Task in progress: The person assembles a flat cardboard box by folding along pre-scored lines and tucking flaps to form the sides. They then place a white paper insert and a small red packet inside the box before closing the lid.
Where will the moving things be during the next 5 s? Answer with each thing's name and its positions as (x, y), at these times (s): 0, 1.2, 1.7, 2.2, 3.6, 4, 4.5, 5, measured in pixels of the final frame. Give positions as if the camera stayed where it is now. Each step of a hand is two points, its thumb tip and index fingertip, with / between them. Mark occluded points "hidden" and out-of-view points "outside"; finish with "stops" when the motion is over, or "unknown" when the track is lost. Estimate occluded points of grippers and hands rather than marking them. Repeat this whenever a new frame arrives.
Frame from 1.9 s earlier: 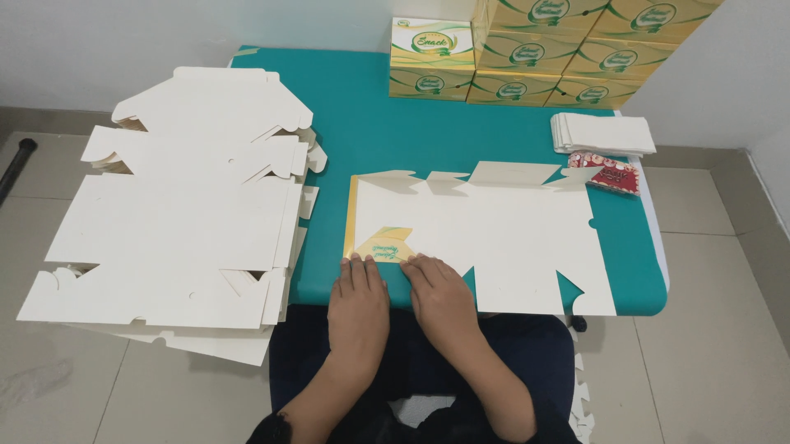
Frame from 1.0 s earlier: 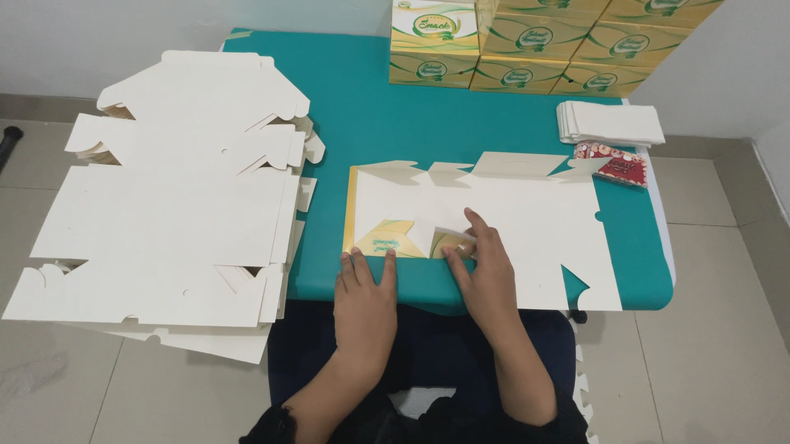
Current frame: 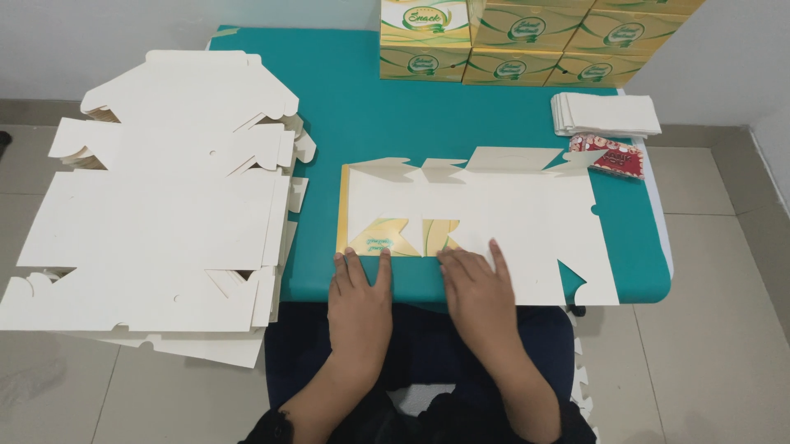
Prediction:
left hand: (374, 288)/(384, 251) (486, 318)/(455, 252) (487, 317)/(468, 253) (488, 310)/(472, 253) (484, 305)/(470, 257) (479, 306)/(473, 251) (481, 305)/(474, 250) (544, 216)/(527, 169)
right hand: (445, 269)/(438, 255) (483, 313)/(481, 260) (519, 243)/(538, 228) (508, 248)/(511, 241) (541, 289)/(550, 262) (603, 282)/(616, 255) (586, 248)/(602, 237) (604, 265)/(606, 259)

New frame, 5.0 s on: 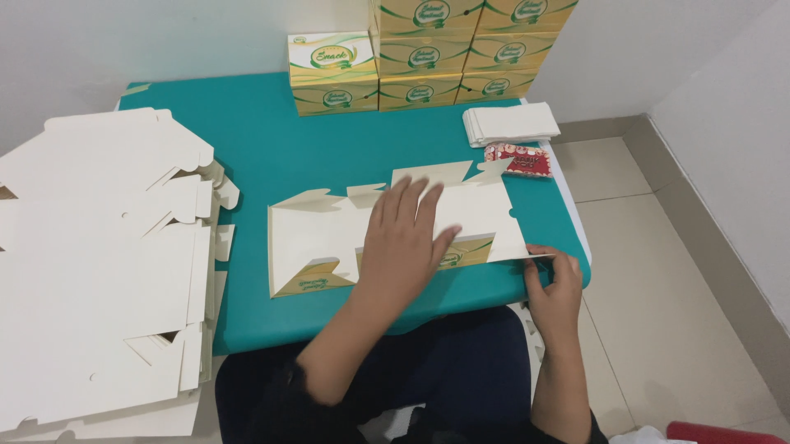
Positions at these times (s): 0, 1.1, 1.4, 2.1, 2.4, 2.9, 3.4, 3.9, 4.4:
yellow and white cardboard snack box: (395, 224) (355, 190) (356, 191) (355, 193) (353, 193) (353, 196) (361, 187) (365, 179) (371, 178)
left hand: (459, 228)/(437, 186) (419, 230)/(422, 220) (414, 236)/(419, 219) (422, 233)/(421, 217) (419, 230)/(420, 217) (329, 244)/(320, 224) (378, 222)/(379, 222) (395, 217)/(396, 213) (406, 222)/(407, 219)
right hand: (530, 262)/(531, 255) (457, 220)/(459, 200) (471, 215)/(463, 208) (446, 225)/(432, 209) (445, 226)/(436, 203) (441, 229)/(429, 207) stops

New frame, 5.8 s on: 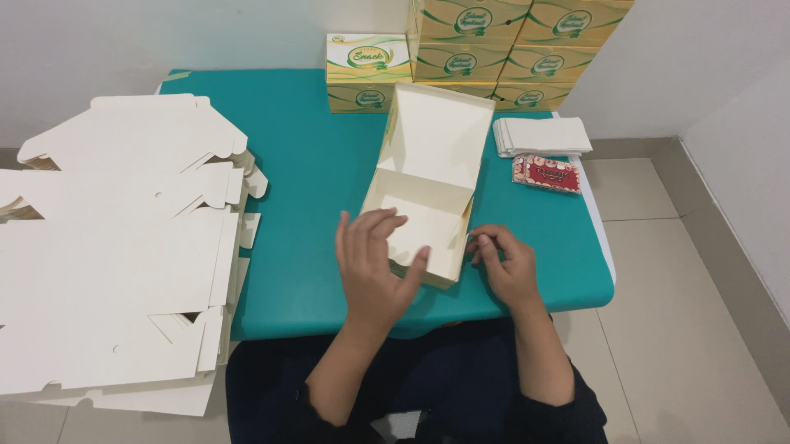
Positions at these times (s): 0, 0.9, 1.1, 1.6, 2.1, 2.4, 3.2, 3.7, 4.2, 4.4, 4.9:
yellow and white cardboard snack box: (426, 187) (420, 177) (429, 173) (442, 181) (448, 181) stops
left hand: (430, 247)/(406, 219) (376, 227)/(376, 222) (393, 227)/(398, 216) (401, 234)/(409, 211) (403, 238)/(413, 215) (404, 241)/(413, 222) (408, 243)/(405, 233) (410, 242)/(404, 233) (382, 226)/(374, 226) (396, 236)/(396, 232) (400, 237)/(400, 237)
right hand: (484, 236)/(471, 234) (466, 223)/(462, 225) (448, 230)/(443, 226) (455, 228)/(448, 223) (450, 230)/(446, 229) (451, 230)/(448, 229) (435, 237)/(419, 221) (428, 239)/(411, 224) (418, 247)/(410, 225) stops

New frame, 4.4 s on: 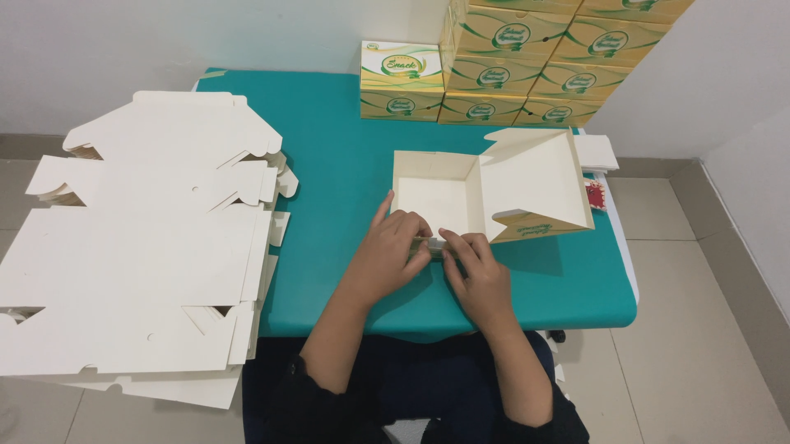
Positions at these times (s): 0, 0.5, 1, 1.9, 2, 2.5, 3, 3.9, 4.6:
yellow and white cardboard snack box: (481, 195) (480, 196) (441, 196) (428, 189) (426, 190) (432, 187) (428, 190) stops
white folded paper insert: (596, 150) (596, 150) (596, 150) (586, 142) (586, 141) (574, 143) (505, 152) (415, 232) (427, 225)
red thank-you packet: (596, 195) (596, 195) (596, 195) (596, 195) (596, 195) (596, 195) (596, 195) (596, 195) (573, 185)
left hand: (427, 242)/(428, 238) (430, 243)/(430, 243) (381, 175)/(366, 135) (386, 178)/(398, 166) (374, 184)/(384, 179) (392, 174)/(400, 168) (392, 186)/(397, 169) (388, 180)/(393, 158) (340, 156)/(377, 149)
right hand: (445, 254)/(438, 233) (447, 252)/(440, 231) (473, 238)/(472, 241) (538, 160)/(547, 149) (544, 157)/(549, 148) (547, 160)/(551, 150) (488, 165)/(494, 172) (420, 235)/(416, 223) (577, 203)/(571, 193)

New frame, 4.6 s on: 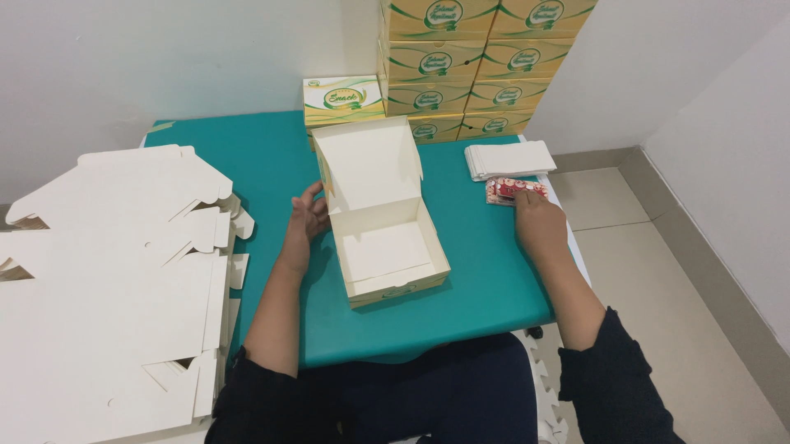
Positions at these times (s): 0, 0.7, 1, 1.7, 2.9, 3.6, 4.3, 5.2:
yellow and white cardboard snack box: (378, 215) (378, 215) (378, 215) (377, 213) (395, 231) stops
red thank-you packet: (520, 191) (526, 193) (527, 193) (365, 268) (379, 258) stops
left hand: (286, 197)/(327, 183) (280, 203)/(320, 186) (282, 201)/(320, 185) (326, 201)/(329, 183) (351, 224)/(329, 172) (343, 219)/(335, 171) (340, 217)/(337, 174) (343, 245)/(346, 198)
right hand: (527, 207)/(520, 198) (522, 208)/(516, 204) (520, 209)/(518, 204) (384, 267)/(388, 268) (437, 204)/(437, 168) (436, 214)/(438, 177) (439, 214)/(441, 177) (436, 230)/(427, 202)

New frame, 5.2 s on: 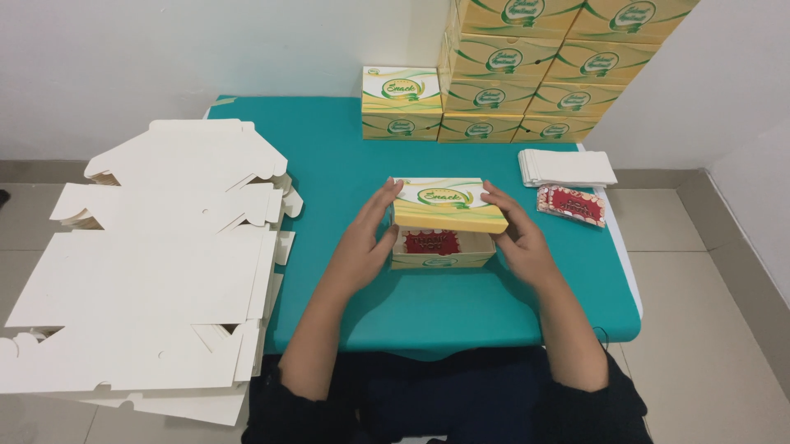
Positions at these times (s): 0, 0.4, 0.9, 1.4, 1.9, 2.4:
yellow and white cardboard snack box: (444, 222) (443, 248) (439, 250) (438, 250) (430, 230) (391, 83)
left hand: (393, 229)/(403, 183) (401, 286)/(396, 236) (393, 284)/(398, 271) (392, 285)/(395, 277) (393, 282)/(376, 248) (358, 115)/(336, 93)
right hand: (487, 227)/(482, 197) (503, 262)/(492, 223) (490, 281)/(488, 267) (492, 281)/(486, 272) (477, 273)/(488, 248) (438, 121)/(444, 96)

